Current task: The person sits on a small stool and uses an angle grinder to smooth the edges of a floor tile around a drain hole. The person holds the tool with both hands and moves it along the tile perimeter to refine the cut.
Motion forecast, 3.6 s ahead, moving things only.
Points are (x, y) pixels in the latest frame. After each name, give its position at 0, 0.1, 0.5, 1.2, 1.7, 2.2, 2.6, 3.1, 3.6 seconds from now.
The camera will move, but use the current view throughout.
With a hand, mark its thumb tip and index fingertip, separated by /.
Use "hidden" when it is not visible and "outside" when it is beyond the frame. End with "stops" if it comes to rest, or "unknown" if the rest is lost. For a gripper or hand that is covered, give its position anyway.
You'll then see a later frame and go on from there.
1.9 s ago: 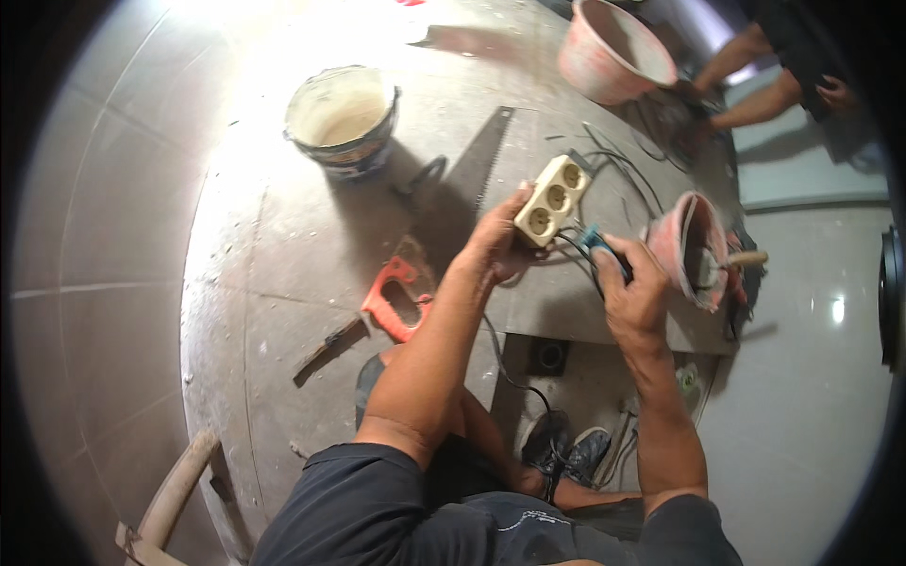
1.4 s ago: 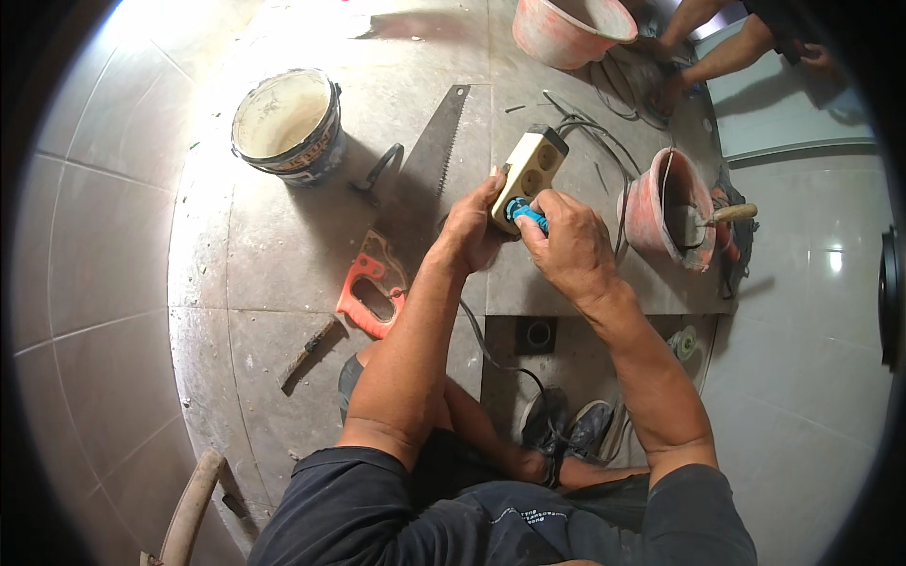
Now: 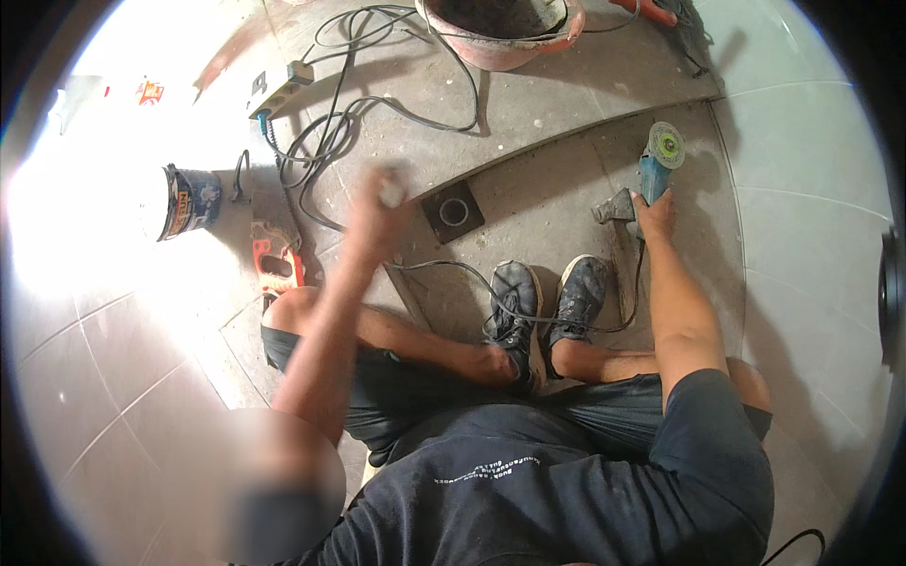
teal angle grinder: (655, 173) (651, 164) (722, 167) (797, 360) (593, 255) (561, 257) (541, 347) (546, 353) (461, 306)
left hand: (402, 190)/(396, 175) (448, 271)/(441, 244) (345, 254)/(324, 257) (293, 297)/(284, 288) (300, 335)/(290, 330) (306, 333)/(299, 332) (291, 324)/(290, 323) (522, 349)/(520, 343) (444, 271)/(466, 276)
right hand: (636, 194)/(668, 190) (635, 184)/(662, 183) (725, 132)/(715, 140) (845, 366)/(785, 310) (624, 223)/(578, 246) (590, 223)/(546, 253) (575, 312)/(540, 316) (554, 306)/(548, 299) (462, 311)/(476, 292)

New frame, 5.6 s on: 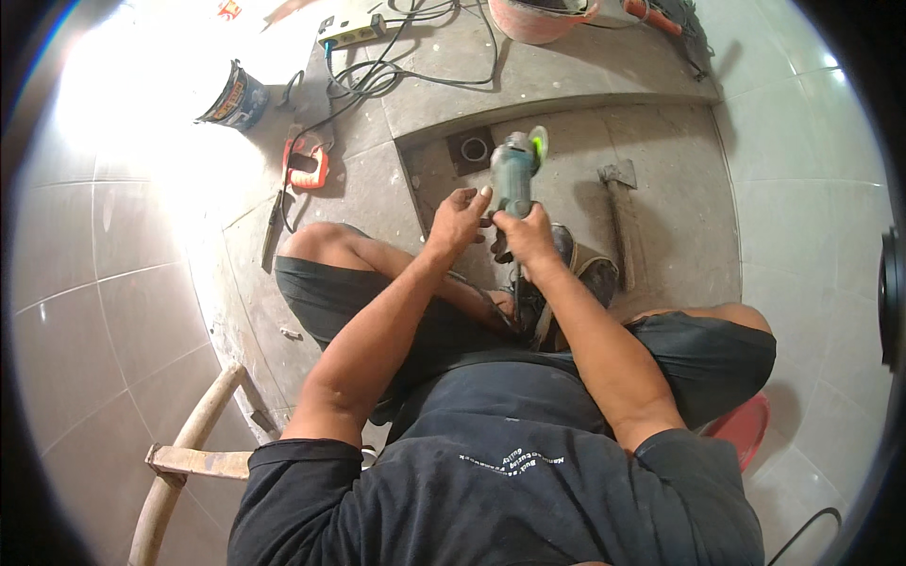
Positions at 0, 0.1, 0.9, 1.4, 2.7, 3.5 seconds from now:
teal angle grinder: (514, 181) (505, 183) (463, 182) (460, 181) (469, 180) (464, 187)
right hand: (499, 212)/(512, 210) (490, 219)/(507, 212) (460, 234)/(486, 213) stops

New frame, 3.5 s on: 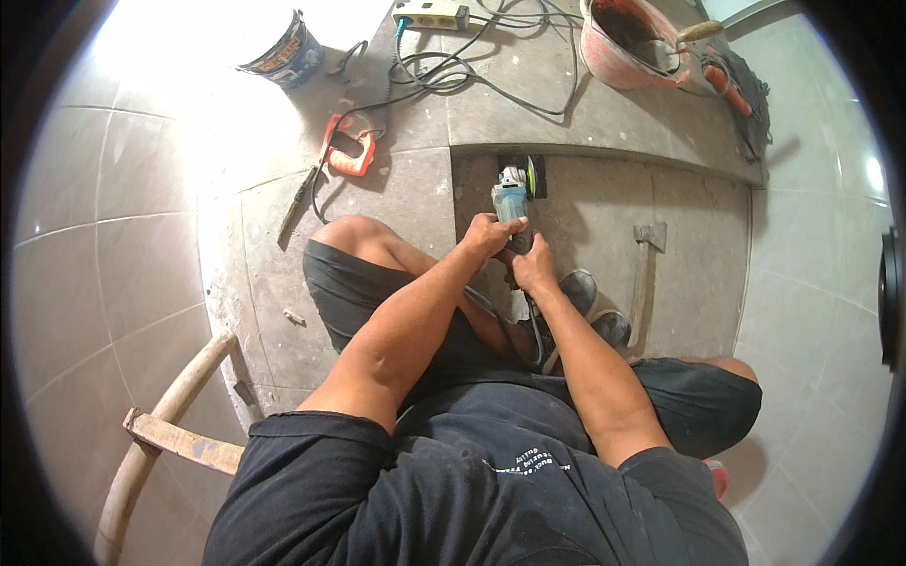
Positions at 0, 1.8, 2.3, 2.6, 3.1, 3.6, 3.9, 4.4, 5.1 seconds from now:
teal angle grinder: (511, 205) (566, 229) (570, 219) (564, 209) (558, 203) (555, 202) stops
left hand: (527, 219)/(511, 227) (582, 247)/(574, 257) (578, 216)/(598, 231) (572, 204)/(596, 216) (569, 200)/(593, 210) (569, 198)/(592, 207) (565, 199)/(589, 209) stops
right hand: (499, 251)/(528, 236) (559, 286)/(582, 260) (596, 266)/(607, 225) (591, 249)/(600, 214) (589, 236)/(594, 209) (584, 235)/(591, 204) (579, 237)/(590, 205) (578, 234)/(588, 216) (578, 227)/(585, 208)

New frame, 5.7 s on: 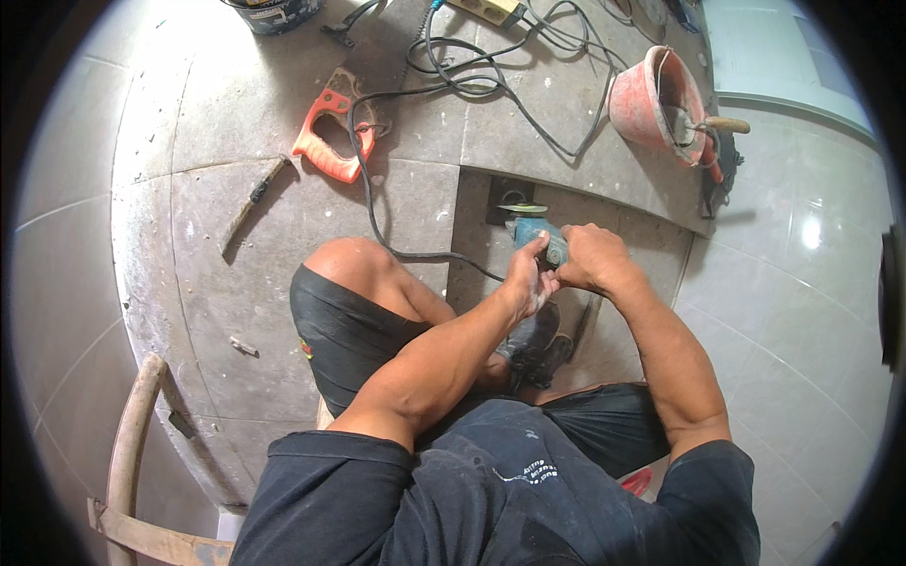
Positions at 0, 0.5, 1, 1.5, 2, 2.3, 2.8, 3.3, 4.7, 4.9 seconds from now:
teal angle grinder: (537, 235) (542, 234) (555, 252) (559, 267) (513, 245) stops
left hand: (543, 232)/(560, 243) (548, 226)/(567, 239) (574, 256)/(586, 271) (575, 288)/(560, 283) (528, 262)/(518, 266) (531, 262)/(521, 265) (536, 260)/(527, 263) (534, 260)/(524, 265) stops
right hand: (563, 275)/(574, 250) (572, 271)/(577, 245) (579, 308)/(589, 277) (546, 319)/(560, 297) (521, 305)/(534, 275) (523, 301)/(536, 272) (528, 296)/(539, 264) (531, 298)/(543, 262) stops

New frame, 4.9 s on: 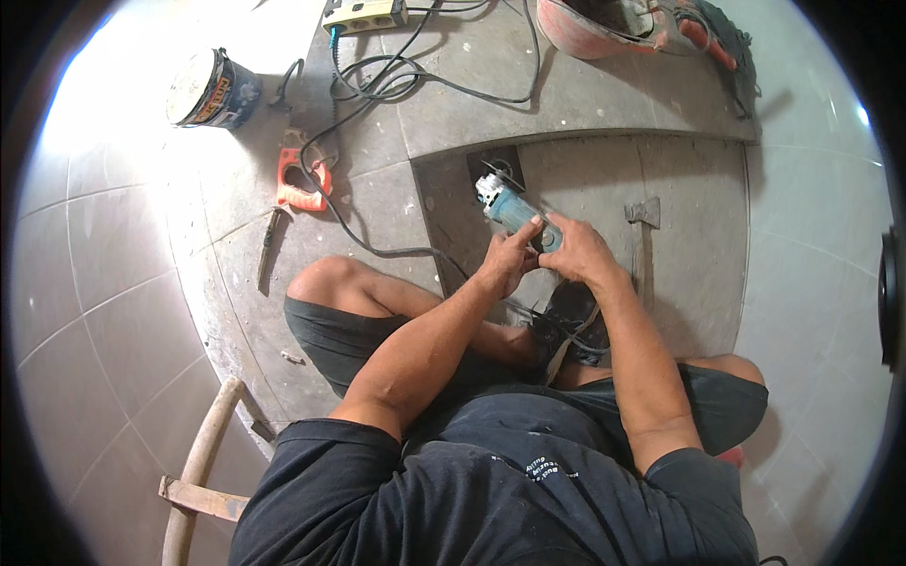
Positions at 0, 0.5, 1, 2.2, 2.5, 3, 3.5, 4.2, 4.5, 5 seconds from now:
teal angle grinder: (512, 209) (511, 207) (514, 208) (482, 176) (471, 172) (466, 174) (472, 174) stops
left hand: (534, 218)/(537, 229) (532, 215)/(536, 227) (540, 215)/(542, 227) (474, 190)/(465, 203) (465, 185)/(459, 194) (463, 183)/(456, 197) (464, 184)/(457, 199) (467, 182)/(461, 197) stops
right hand: (546, 260)/(554, 216) (543, 258)/(552, 214) (547, 259)/(553, 218) (429, 222)/(452, 221) (422, 216)/(453, 214) (419, 214)/(450, 213) (421, 213)/(452, 214) (425, 211)/(448, 213) (431, 211)/(449, 215) (435, 207)/(455, 214)

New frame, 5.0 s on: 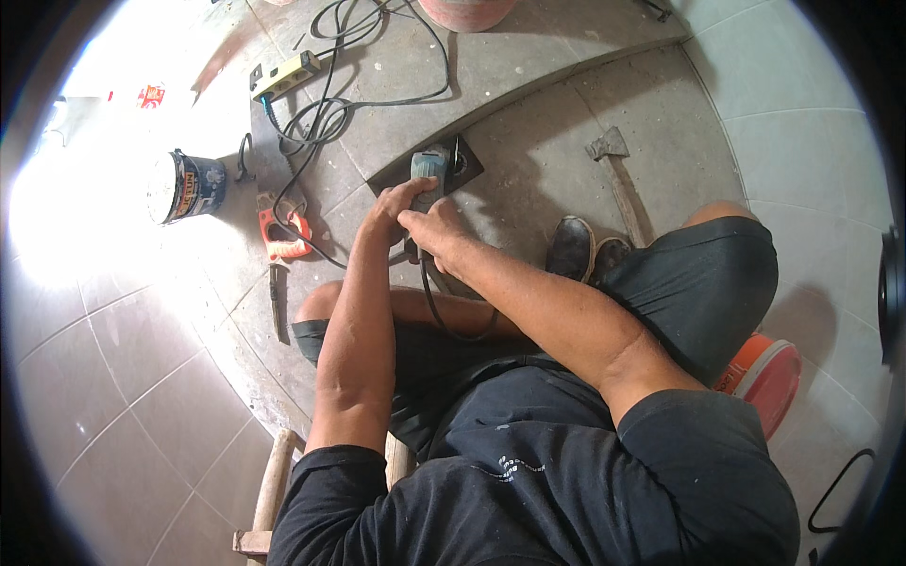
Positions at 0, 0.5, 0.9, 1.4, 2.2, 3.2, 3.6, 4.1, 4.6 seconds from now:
teal angle grinder: (428, 171) (426, 186) (502, 190) (503, 182) (506, 180) (507, 181) (504, 182) stops
left hand: (430, 181)/(430, 193) (443, 200)/(442, 213) (534, 222)/(510, 224) (531, 202)/(517, 208) (536, 202)/(516, 204) (538, 205)/(513, 210) stops
right hand: (402, 214)/(427, 215) (421, 244)/(440, 228) (518, 262)/(531, 233) (515, 229)/(525, 219) (517, 229)/(528, 220) (518, 229)/(527, 222) (518, 230)/(527, 224) stops

